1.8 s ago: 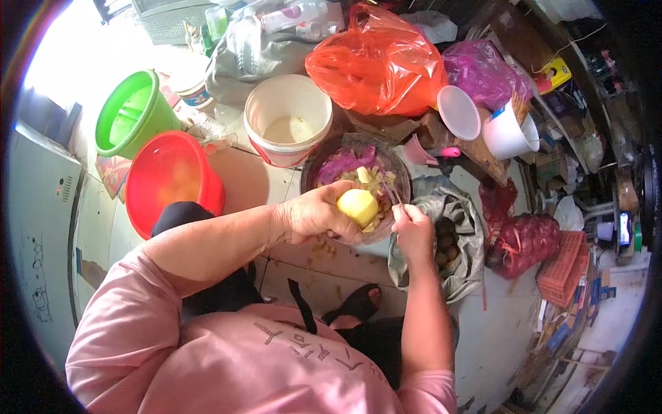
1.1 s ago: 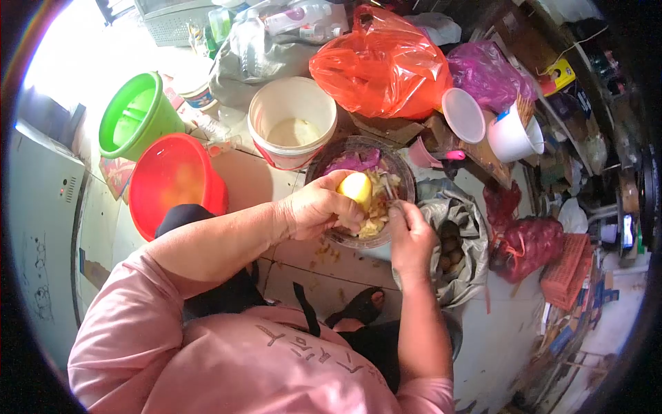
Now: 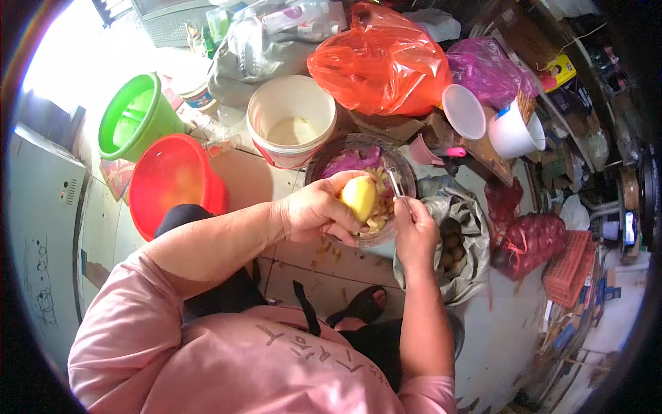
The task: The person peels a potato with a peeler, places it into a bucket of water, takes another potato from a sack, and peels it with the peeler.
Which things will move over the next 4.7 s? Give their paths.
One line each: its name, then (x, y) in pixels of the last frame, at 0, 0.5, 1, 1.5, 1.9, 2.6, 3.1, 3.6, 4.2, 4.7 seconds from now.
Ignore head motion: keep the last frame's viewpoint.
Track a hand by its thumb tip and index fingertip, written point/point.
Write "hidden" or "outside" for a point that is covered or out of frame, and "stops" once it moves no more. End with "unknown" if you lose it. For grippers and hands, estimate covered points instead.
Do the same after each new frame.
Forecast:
metal peeler: (396, 185) (374, 197) (370, 201) (380, 195) (393, 197) (393, 202) (405, 187) (379, 213) (379, 208) (373, 198)
left hand: (360, 227)/(378, 187) (364, 230)/(357, 198) (353, 229)/(356, 188) (355, 222)/(362, 182) (354, 227)/(373, 189) (354, 229)/(368, 185) (363, 211)/(366, 175) (368, 235)/(373, 204) (363, 226)/(368, 193) (359, 203)/(368, 180)
right hand: (400, 202)/(398, 199) (385, 213)/(387, 206) (377, 217)/(382, 210) (386, 210)/(388, 206) (394, 210)/(393, 210) (392, 207)/(390, 210) (405, 205)/(403, 207) (385, 222)/(388, 213) (390, 211)/(390, 206) (378, 216)/(384, 207)

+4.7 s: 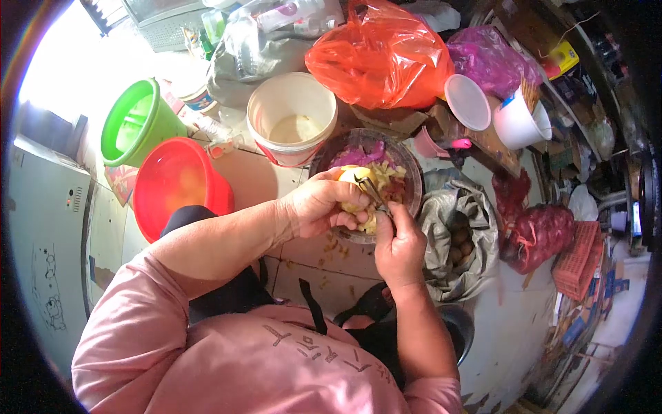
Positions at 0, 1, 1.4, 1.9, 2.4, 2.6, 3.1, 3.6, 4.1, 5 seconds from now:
peeled yellow potato: (355, 185) (359, 192) (358, 192) (357, 192) (361, 208) (357, 198) (357, 196) (364, 198) (364, 188) (359, 221)
metal peeler: (374, 195) (395, 189) (382, 193) (393, 187) (398, 190) (406, 183) (389, 185) (411, 177) (390, 189) (399, 198)
left hand: (360, 201)/(370, 175) (363, 223)/(372, 177) (363, 219)/(365, 181) (367, 216)/(371, 171) (364, 236)/(374, 187) (360, 236)/(377, 173) (347, 228)/(373, 182) (337, 212)/(371, 179) (358, 159)/(375, 172) (351, 260)/(384, 215)
right hand: (381, 213)/(387, 203) (399, 203)/(400, 200) (390, 212)/(394, 207) (398, 205)/(397, 204) (404, 205)/(405, 202) (412, 200)/(410, 200) (397, 207)/(397, 202) (404, 203)/(399, 197) (382, 218)/(376, 217) (403, 205)/(401, 211)

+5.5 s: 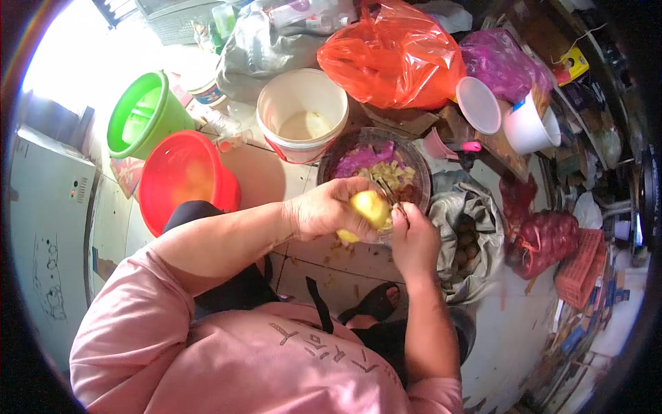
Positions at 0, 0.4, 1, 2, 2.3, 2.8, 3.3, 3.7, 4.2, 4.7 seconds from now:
peeled yellow potato: (367, 211) (359, 200) (360, 195) (357, 200) (367, 200) (365, 205) (364, 208) (359, 202) stops
metal peeler: (388, 193) (377, 198) (376, 196) (376, 196) (404, 195) (401, 194) (399, 198) (377, 200) stops
left hand: (375, 237)/(387, 203) (372, 222)/(370, 193) (366, 224)/(363, 191) (370, 214)/(372, 192) (375, 218)/(382, 188) (374, 239)/(380, 200) (368, 244)/(369, 196) (374, 233)/(367, 197) (375, 226)/(368, 194) (370, 229)/(365, 196)
right hand: (398, 210)/(400, 209) (388, 217)/(392, 208) (387, 215)/(391, 209) (387, 215)/(391, 207) (405, 207)/(403, 207) (403, 210)/(402, 211) (406, 211)/(405, 214) (386, 220)/(392, 210) stops

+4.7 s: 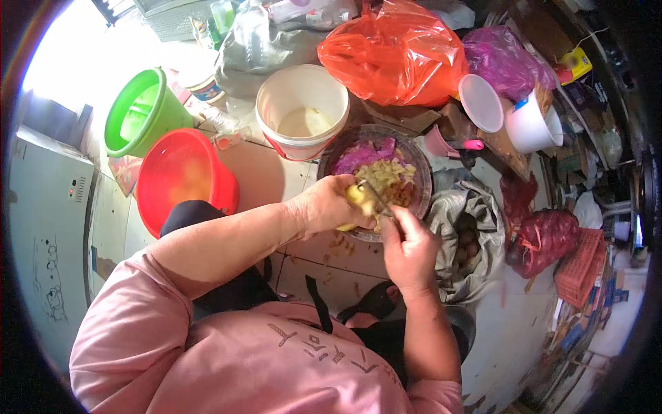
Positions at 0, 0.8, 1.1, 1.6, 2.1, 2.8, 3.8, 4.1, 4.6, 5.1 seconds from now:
peeled yellow potato: (358, 201) (370, 204) (367, 194) (371, 199) (369, 199) (375, 201) (371, 201) (365, 186) (365, 187) (376, 204)
metal peeler: (376, 199) (389, 196) (410, 192) (405, 193) (396, 196) (399, 206) (405, 193) (393, 194) (390, 195) (403, 209)
left hand: (371, 230)/(367, 196) (376, 233)/(381, 197) (382, 224)/(381, 189) (371, 229)/(380, 198) (364, 220)/(370, 183) (372, 225)/(376, 181) (371, 226)/(374, 182) (368, 210)/(363, 171) (371, 215)/(365, 174) (376, 239)/(386, 184)
right hand: (385, 218)/(389, 209) (399, 210)/(401, 206) (409, 201)/(410, 198) (407, 207)/(407, 206) (399, 209)/(402, 205) (394, 213)/(397, 208) (406, 206)/(403, 209) (394, 216)/(397, 210) (394, 219)/(399, 211) (397, 209)/(393, 212)

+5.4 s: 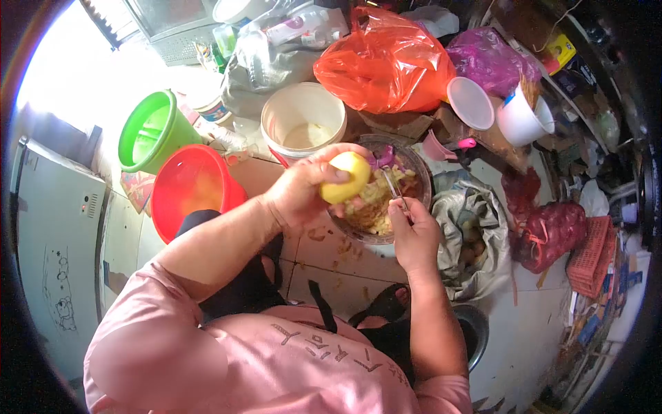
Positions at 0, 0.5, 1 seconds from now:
metal peeler: (394, 187) (488, 191) (484, 259)
left hand: (345, 177)/(363, 153) (203, 193)/(207, 185) (197, 189)/(199, 179)
right hand: (393, 204)/(393, 205) (489, 218)/(485, 222) (478, 267)/(475, 273)

